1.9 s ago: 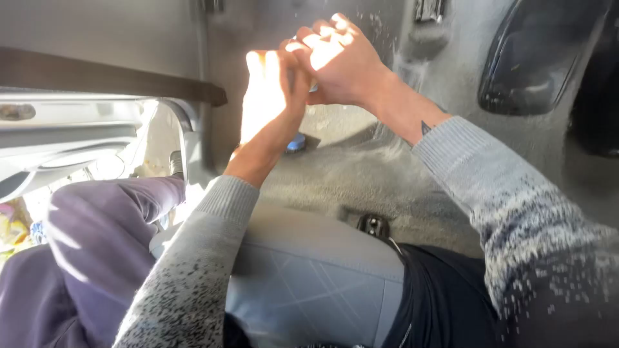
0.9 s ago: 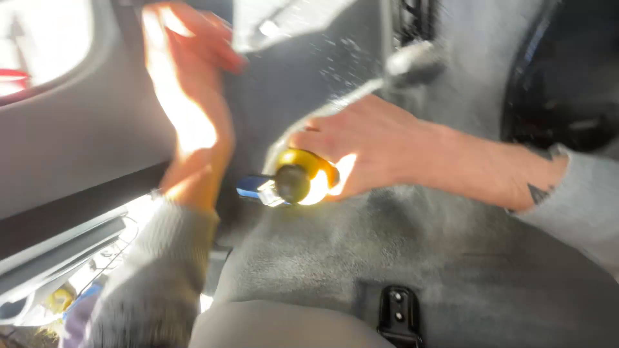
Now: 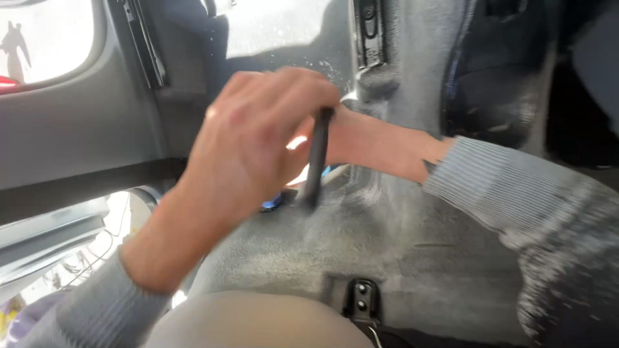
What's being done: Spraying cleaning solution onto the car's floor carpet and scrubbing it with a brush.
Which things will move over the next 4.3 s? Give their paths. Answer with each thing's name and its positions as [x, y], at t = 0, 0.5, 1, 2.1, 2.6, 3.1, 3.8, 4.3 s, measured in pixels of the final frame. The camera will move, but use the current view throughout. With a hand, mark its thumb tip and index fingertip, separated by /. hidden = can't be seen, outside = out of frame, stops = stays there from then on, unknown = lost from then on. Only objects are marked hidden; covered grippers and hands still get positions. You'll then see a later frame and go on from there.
blue and yellow pump sprayer: [311, 172] [267, 158] [299, 147] [266, 140] [276, 157] [264, 164] [274, 200] [153, 236]
black crevice nozzle: [317, 157] outside hidden hidden hidden hidden hidden hidden
left hand: [322, 124]/[322, 107] outside [267, 146]/[260, 141] [241, 119]/[249, 132] [249, 127]/[239, 144] [255, 132]/[255, 132] [191, 189]/[163, 190] [74, 288]/[59, 301]
right hand: [253, 162]/[248, 125] [257, 174]/[243, 139] [283, 159]/[268, 133] [265, 167]/[249, 131] [291, 174]/[282, 138] [282, 183]/[255, 148] [278, 198]/[301, 166] [149, 265]/[133, 241]

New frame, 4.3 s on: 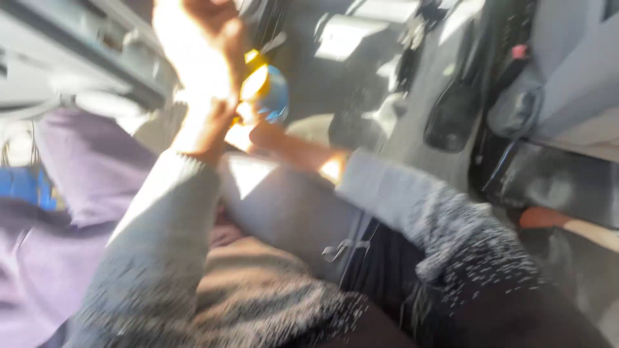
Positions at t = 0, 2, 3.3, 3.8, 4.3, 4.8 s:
blue and yellow pump sprayer: [261, 89] [340, 171] [432, 143] [433, 138] [432, 137] [429, 141]
left hand: [240, 69]/[235, 66] [332, 195]/[331, 166] [425, 141]/[432, 111] [431, 151]/[430, 124] [417, 136]/[428, 118] [412, 137]/[421, 123]

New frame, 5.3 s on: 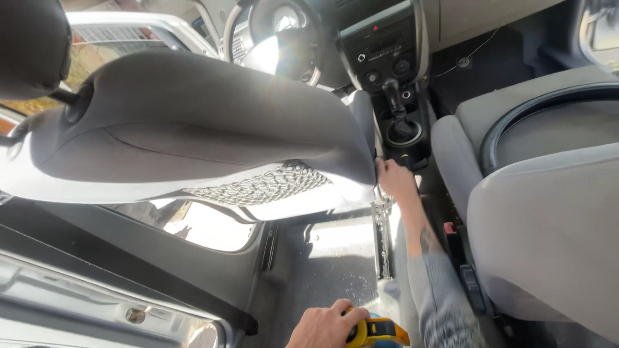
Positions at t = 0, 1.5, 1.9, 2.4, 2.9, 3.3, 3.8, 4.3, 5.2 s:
blue and yellow pump sprayer: [375, 333] [374, 336] [373, 336] [365, 339] outside outside outside [311, 324] [333, 294]
grey car seat backrest with net pocket: [213, 135] [220, 128] [233, 129] [235, 137] [238, 143] [245, 150] [268, 106] stops
left hand: [367, 339]/[367, 313] outside/[365, 325] outside/[360, 326] outside/[356, 327] outside/[350, 331] outside/[338, 337] outside/[299, 320] [299, 337]/[282, 311] [305, 282]/[307, 295]
right hand: [380, 170]/[382, 174] [378, 175]/[380, 162] [378, 169]/[379, 161] [372, 173]/[383, 174] [368, 170]/[374, 168] [361, 156]/[367, 160] [265, 240]/[287, 243] [329, 333]/[323, 306] [337, 312]/[341, 296]

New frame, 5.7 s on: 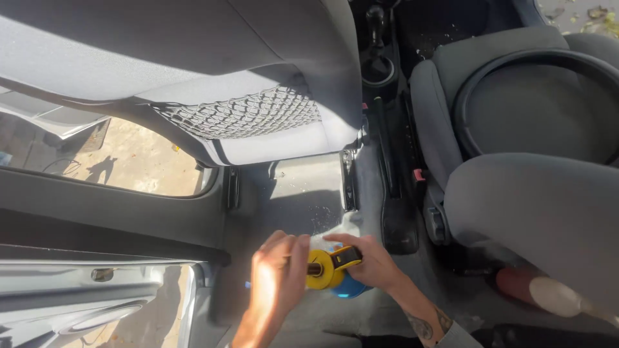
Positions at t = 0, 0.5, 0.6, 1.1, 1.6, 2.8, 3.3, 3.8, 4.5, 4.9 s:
blue and yellow pump sprayer: [337, 270] [371, 259] [363, 250] [369, 247] [371, 259] [367, 252] [362, 248] [362, 243] [354, 246] [347, 249]
left hand: [308, 237]/[308, 260] [365, 247]/[362, 257] [331, 231]/[340, 244] [363, 237]/[362, 251] [357, 249]/[351, 273] [360, 249]/[353, 270] [360, 249]/[354, 262] [344, 251]/[350, 262] [363, 265]/[344, 280] [332, 258]/[327, 278]
right hand: [339, 264]/[329, 239] [357, 256]/[354, 243] [360, 250]/[354, 239] [360, 254]/[356, 242] [360, 257]/[359, 246] [362, 259]/[360, 250] [359, 252]/[358, 244] [359, 255]/[359, 243] [355, 265]/[352, 251] [353, 262]/[351, 252]

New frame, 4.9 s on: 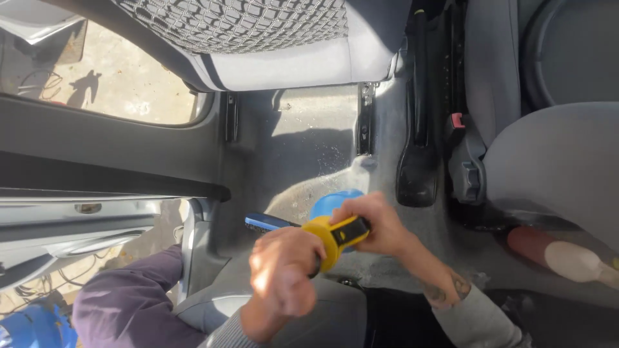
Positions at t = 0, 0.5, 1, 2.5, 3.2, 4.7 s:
blue and yellow pump sprayer: [333, 228] [342, 219] [346, 216] [336, 192] [338, 154] [295, 158]
left hand: [304, 269]/[301, 284] [329, 279]/[308, 283] [320, 253]/[305, 273] [330, 199]/[336, 193] [334, 140]/[339, 147] [285, 140]/[291, 146]
right hand: [342, 230]/[340, 220] [346, 226]/[346, 213] [350, 230]/[346, 219] [336, 208]/[350, 185] [354, 196]/[339, 199] [355, 200]/[340, 197]

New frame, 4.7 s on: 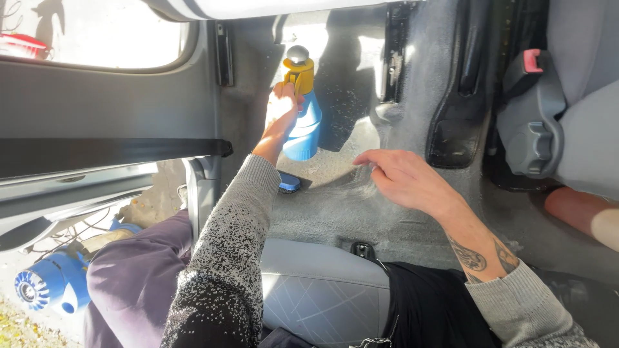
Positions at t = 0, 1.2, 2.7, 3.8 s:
blue and yellow pump sprayer: [302, 108] [305, 128] [258, 126] [249, 123]
left hand: [290, 84]/[296, 91] [291, 112]/[300, 121] [249, 118]/[259, 122] [247, 123]/[256, 127]
right hand: [380, 172]/[360, 165] [390, 139]/[390, 104] [395, 134]/[400, 116] [401, 135]/[402, 121]

